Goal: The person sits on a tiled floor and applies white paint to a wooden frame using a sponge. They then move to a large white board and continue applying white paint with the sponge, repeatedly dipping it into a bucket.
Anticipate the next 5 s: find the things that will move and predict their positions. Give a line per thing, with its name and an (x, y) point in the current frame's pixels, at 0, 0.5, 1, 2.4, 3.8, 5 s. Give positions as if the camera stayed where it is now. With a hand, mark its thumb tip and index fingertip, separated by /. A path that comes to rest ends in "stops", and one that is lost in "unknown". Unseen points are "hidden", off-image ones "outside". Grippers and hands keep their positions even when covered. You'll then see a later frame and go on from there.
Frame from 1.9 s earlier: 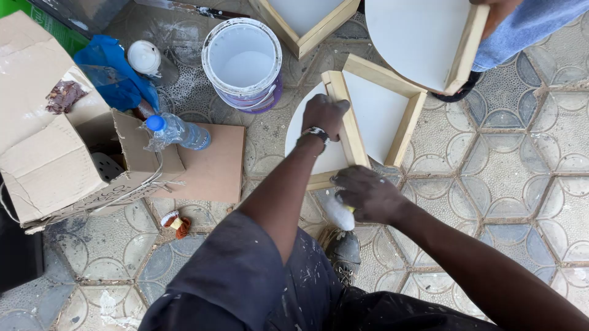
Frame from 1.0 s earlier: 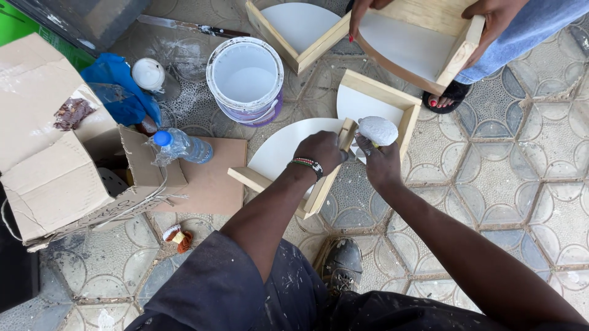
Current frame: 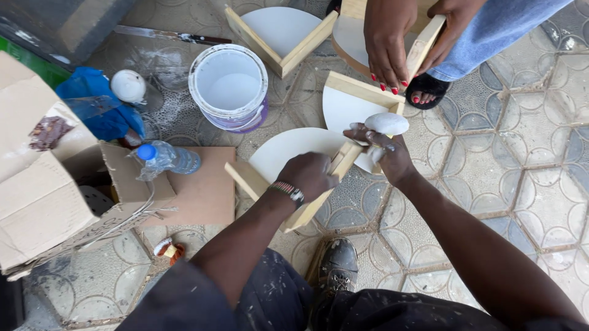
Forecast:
white paint sponge with yellow grip: (386, 127) (318, 215) (367, 143) (380, 144) (357, 167) (376, 131)
quarter-round wooden corner shelf: (296, 173) (288, 144) (287, 158) (321, 164) (293, 152) (308, 159)
left hand: (336, 178)/(324, 178) (260, 162)/(264, 162) (246, 169)/(243, 174) (280, 200)/(298, 199) (293, 173)/(304, 163) (320, 187)/(324, 185)
right hand: (363, 133)/(360, 120) (311, 233)/(302, 185) (355, 152)/(358, 136) (358, 153)/(364, 150) (349, 163)/(352, 153) (358, 137)/(356, 149)

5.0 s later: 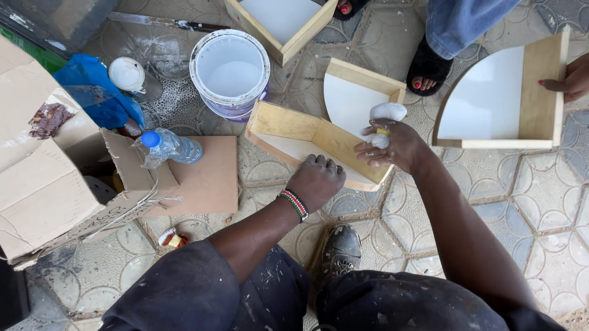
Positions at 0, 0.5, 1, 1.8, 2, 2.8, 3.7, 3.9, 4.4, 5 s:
white paint sponge with yellow grip: (387, 116) (388, 120) (387, 126) (437, 120) (421, 132) (357, 167) (367, 152) (394, 138) (386, 133) (328, 154)
quarter-round wooden corner shelf: (318, 145) (322, 146) (322, 144) (319, 144) (321, 140) (289, 161) (296, 139) (296, 144) (301, 144) (261, 156)
quarter-round wooden corner shelf: (361, 97) (361, 97) (361, 97) (361, 97) (361, 97) (361, 97) (361, 97) (369, 102) (370, 100) (312, 113)
quarter-round wooden corner shelf: (502, 97) (502, 97) (502, 97) (502, 97) (502, 97) (502, 97) (502, 97) (430, 137) (424, 135) (361, 160)
left hand: (330, 173)/(334, 171) (334, 173)/(338, 170) (336, 168)/(338, 169) (327, 161)/(333, 155) (325, 154)/(331, 141) (311, 155)/(317, 148) (310, 134)/(303, 130) (313, 130)/(304, 119) (315, 162)/(309, 165) (282, 180)/(275, 176)
right hand: (369, 122)/(365, 134) (372, 128)/(374, 135) (369, 131)/(365, 139) (412, 122)/(409, 122) (395, 130)/(408, 125) (359, 181)/(352, 152) (352, 156)/(359, 153) (390, 144)/(400, 131) (390, 141)/(401, 119) (329, 164)/(340, 138)

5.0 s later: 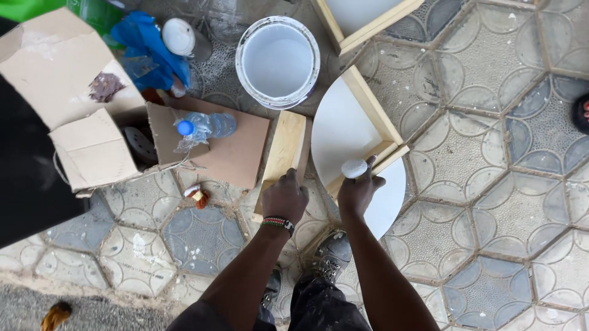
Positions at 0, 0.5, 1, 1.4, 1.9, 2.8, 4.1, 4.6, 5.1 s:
white paint sponge with yellow grip: (354, 169) (327, 131) (336, 133) (400, 227) outside outside outside outside outside
purple bucket of white paint: (278, 63) (278, 63) (283, 65) (285, 64) outside outside outside outside outside
left hand: (299, 189)/(294, 181) (278, 134)/(274, 127) (247, 90)/(260, 92) (253, 126)/(253, 87) (484, 248)/(530, 202) outside outside outside outside
right hand: (352, 179)/(373, 157) (306, 128)/(311, 116) (308, 131)/(310, 130) (369, 211)/(377, 201) outside outside outside outside outside

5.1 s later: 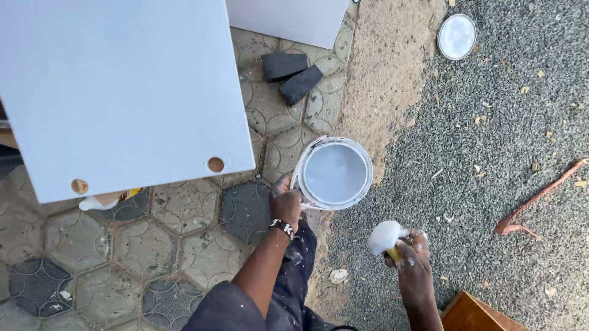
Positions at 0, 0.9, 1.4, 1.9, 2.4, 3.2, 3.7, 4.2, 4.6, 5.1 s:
white paint sponge with yellow grip: (385, 238) (386, 131) (407, 78) (411, 70) (400, 77) (362, 63) (344, 65) (308, 58) (286, 62) (289, 64)
purple bucket of white paint: (334, 173) (353, 109) (340, 88) (328, 67) (342, 74) (307, 66) (290, 58) stops
left hand: (298, 198)/(306, 174) (325, 139)/(323, 116) (325, 124)/(311, 108) (320, 109)/(300, 91) (329, 107)/(312, 94) (292, 93)/(279, 83) (284, 94)/(266, 80) (280, 84)/(267, 81) (278, 98)/(274, 106) (279, 106)/(293, 108)
right hand: (404, 244)/(404, 233) (401, 122)/(392, 124) (414, 65)/(405, 63) (415, 57)/(412, 52) (402, 65)/(394, 60) (373, 52)/(367, 55) (350, 52)/(347, 53) (308, 60)/(309, 50) (286, 64)/(284, 56) (291, 64)/(294, 64)

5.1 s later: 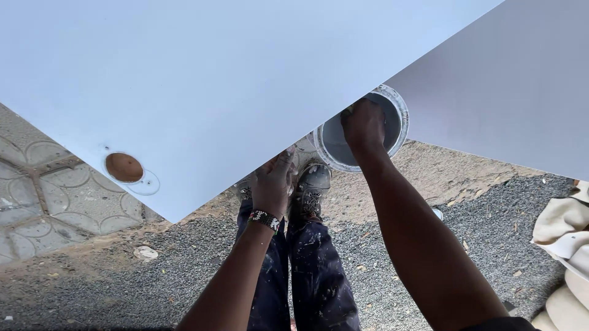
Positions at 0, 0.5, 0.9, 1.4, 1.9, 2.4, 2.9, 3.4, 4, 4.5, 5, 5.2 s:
white paint sponge with yellow grip: (352, 126) (351, 135) (344, 146) (344, 147) (342, 136) (391, 187) (358, 257) (351, 164) (376, 169) (363, 111) (213, 191) (325, 104)
left hand: (292, 148)/(298, 164) (308, 148)/(309, 137) (305, 147)/(312, 142) (308, 144)/(314, 141) (304, 149)/(309, 141) (279, 141)/(308, 149) (287, 144)/(304, 157) (283, 145)/(299, 147) (311, 190)/(315, 193) outside/(153, 4) outside outside
right hand: (349, 114)/(351, 116) (363, 128)/(361, 128) (355, 134)/(347, 135) (349, 134)/(341, 135) (354, 124)/(351, 127) (405, 175)/(372, 162) (392, 253)/(335, 211) (370, 159)/(359, 150) (387, 163)/(368, 161) (390, 124)/(383, 90) (203, 195)/(198, 175) (324, 92)/(338, 127)

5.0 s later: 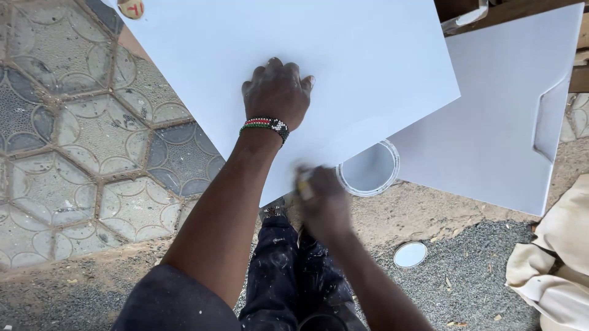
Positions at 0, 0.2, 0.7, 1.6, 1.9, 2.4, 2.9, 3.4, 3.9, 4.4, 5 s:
white paint sponge with yellow grip: (304, 182) (364, 143) (245, 207) (439, 90) (246, 180) (339, 125) (333, 162) (327, 201) (345, 183) (355, 173) (348, 176)
left hand: (309, 78)/(294, 80) (307, 80)/(291, 81) (291, 62)/(282, 57) (271, 72)/(268, 60) (278, 58)/(269, 51) (278, 64)/(266, 55) (279, 79)/(272, 70) (296, 96)/(294, 98) (323, 193)/(325, 184) (315, 194)/(322, 188) (322, 183)/(331, 177)
right hand: (297, 184)/(298, 173) (365, 137)/(370, 155) (245, 216)/(245, 210) (443, 92)/(438, 98) (264, 196)/(247, 182) (343, 130)/(340, 128) unknown

